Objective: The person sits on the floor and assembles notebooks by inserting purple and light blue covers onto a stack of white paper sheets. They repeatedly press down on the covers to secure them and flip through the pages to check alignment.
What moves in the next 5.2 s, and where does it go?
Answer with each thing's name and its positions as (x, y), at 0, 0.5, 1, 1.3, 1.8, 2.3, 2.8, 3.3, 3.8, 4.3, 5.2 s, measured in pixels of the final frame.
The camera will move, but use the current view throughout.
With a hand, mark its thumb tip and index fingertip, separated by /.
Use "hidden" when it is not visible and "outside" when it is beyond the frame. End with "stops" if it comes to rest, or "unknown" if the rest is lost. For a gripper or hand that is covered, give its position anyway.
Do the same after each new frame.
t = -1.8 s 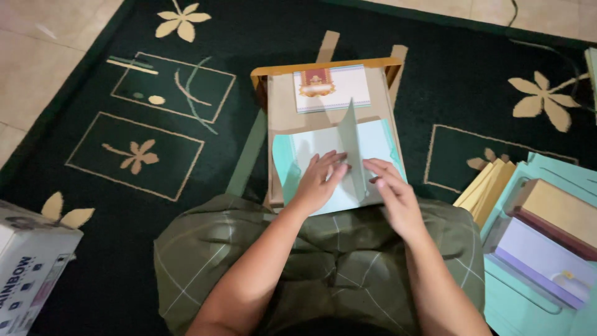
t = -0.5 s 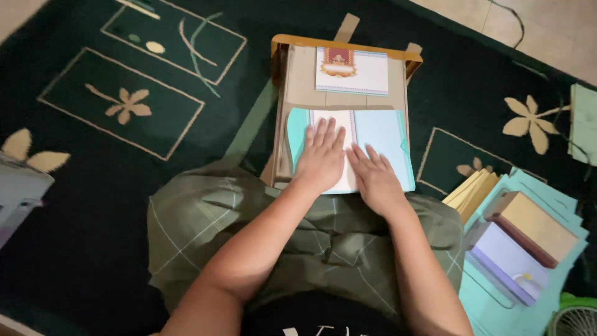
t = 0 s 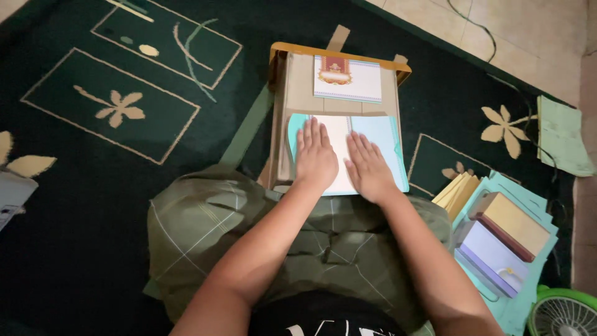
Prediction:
left hand: (329, 150)/(321, 126) (332, 149)/(322, 127) (331, 146)/(321, 124) (331, 146)/(320, 125) (327, 146)/(321, 123) (326, 148)/(321, 126) (342, 163)/(363, 156) (329, 118)/(328, 109) (333, 160)/(344, 132) (343, 166)/(339, 140) (338, 163)/(332, 137)
right hand: (346, 162)/(349, 139) (340, 134)/(346, 114) (355, 175)/(351, 149) (341, 143)/(342, 122) (351, 176)/(348, 150) (345, 145)/(356, 123) (395, 149)/(400, 136) (399, 150)/(390, 146) (362, 161)/(368, 158) (353, 175)/(344, 156) (344, 171)/(341, 146)

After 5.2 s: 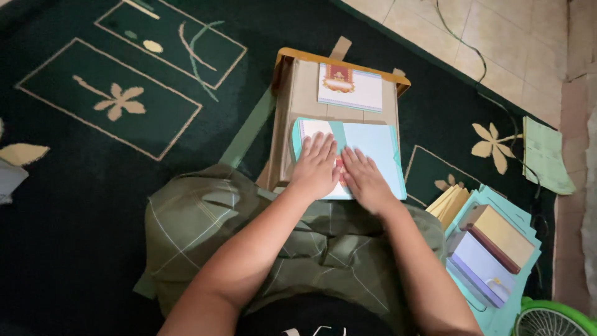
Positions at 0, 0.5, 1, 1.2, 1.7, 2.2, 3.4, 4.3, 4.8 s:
white and turquoise invitation card: (326, 159) (326, 159) (338, 161) (336, 162) (337, 159) (329, 160) (327, 160) (325, 160) (330, 162)
left hand: (340, 169)/(335, 143) (331, 162)/(328, 138) (338, 162)/(334, 147) (338, 165)/(348, 155) (344, 164)/(355, 165) (337, 159)/(337, 138) (327, 153)/(319, 130) (328, 155)/(320, 129) (338, 205)/(325, 159)
right hand: (345, 176)/(343, 153) (336, 153)/(342, 131) (370, 174)/(372, 170) (367, 184)/(371, 191) (380, 169)/(374, 161) (347, 186)/(351, 166) (333, 143)/(340, 124) (333, 163)/(338, 137) (389, 167)/(376, 152)

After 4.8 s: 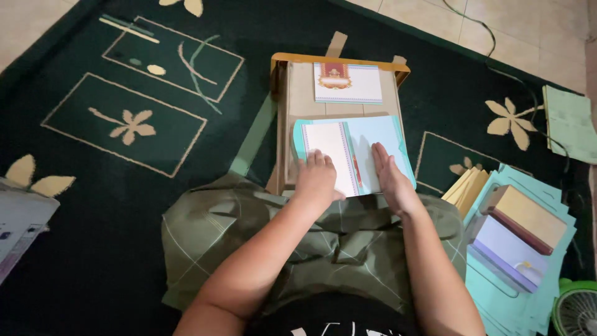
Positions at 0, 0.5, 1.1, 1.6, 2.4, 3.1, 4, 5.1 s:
white and turquoise invitation card: (331, 160) (335, 142) (355, 59) (347, 79) stops
white and turquoise invitation card: (369, 146) (369, 146) (369, 146) (369, 146) (369, 146) (369, 146) (362, 140) (335, 154)
left hand: (344, 201)/(326, 158) (339, 180)/(337, 169) (338, 72)/(312, 42) (339, 103)/(324, 83) (344, 98)/(326, 83) (375, 170)/(375, 147) (344, 132)/(341, 142) (337, 150)/(325, 129)
right hand: (390, 158)/(376, 144) (398, 156)/(382, 146) (386, 79)/(385, 73) (374, 100)/(389, 80) (394, 91)/(400, 79) (382, 173)/(391, 159) (359, 194)/(362, 162) (350, 169)/(350, 144)

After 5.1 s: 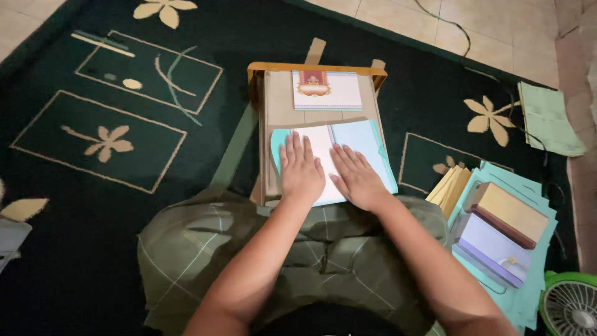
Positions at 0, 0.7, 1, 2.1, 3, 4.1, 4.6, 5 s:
white and turquoise invitation card: (315, 164) (319, 165) (317, 164) (324, 165) (318, 164) (322, 158) (324, 145) (318, 144)
left hand: (318, 160)/(306, 139) (315, 160)/(307, 138) (316, 160)/(309, 138) (313, 165)/(312, 144) (313, 162)/(313, 142) (333, 178)/(347, 154) (291, 140)/(288, 133) (289, 138)/(284, 128)
right hand: (333, 178)/(332, 153) (325, 159)/(330, 135) (338, 180)/(334, 155) (320, 142)/(322, 122) (329, 170)/(331, 147) (347, 180)/(345, 172) (399, 155)/(357, 143) (400, 161)/(359, 144)

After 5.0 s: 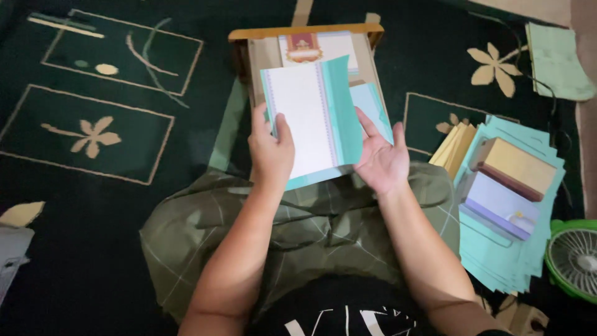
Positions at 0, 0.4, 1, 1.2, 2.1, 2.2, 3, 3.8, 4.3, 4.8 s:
white and turquoise invitation card: (312, 119) (310, 136) (309, 144) (310, 145) (310, 145) (308, 145) (317, 140) (306, 143) stops
left hand: (279, 117)/(272, 105) (321, 143)/(318, 109) (319, 143)/(309, 118) (316, 141)/(304, 114) (307, 133)/(301, 116) (307, 133)/(302, 114) (323, 148)/(337, 142) (316, 136)/(302, 110) (306, 134)/(294, 110) (316, 137)/(295, 112)
right hand: (401, 127)/(356, 113) (347, 150)/(344, 123) (320, 129)/(309, 106) (319, 132)/(309, 108) (310, 127)/(305, 101) (319, 145)/(314, 118) (370, 122)/(365, 110) (327, 146)/(314, 125) (321, 143)/(313, 118) (317, 142)/(310, 117)

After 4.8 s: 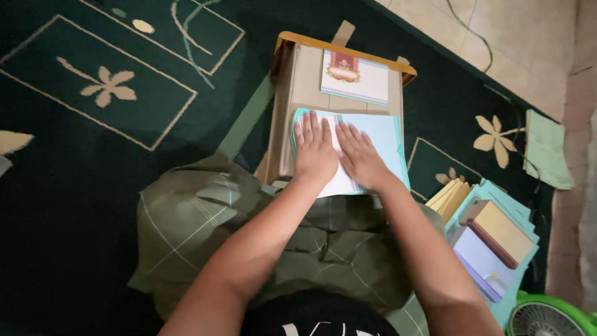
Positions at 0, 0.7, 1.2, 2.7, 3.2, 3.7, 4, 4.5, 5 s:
white and turquoise invitation card: (329, 154) (325, 150) (371, 139) (359, 74) stops
left hand: (338, 149)/(325, 120) (338, 212)/(337, 158) (346, 162)/(353, 154) (342, 94)/(331, 79) (348, 93)/(334, 76) (372, 116)/(379, 101) (376, 177)/(382, 159) (377, 171)/(378, 157) (373, 147)/(367, 157)
right hand: (338, 154)/(337, 129) (356, 162)/(365, 139) (394, 152)/(397, 137) (369, 100)/(388, 78) (392, 101)/(406, 89) (371, 167)/(380, 154) (376, 170)/(385, 155) (404, 171)/(418, 156) (373, 190)/(387, 156)

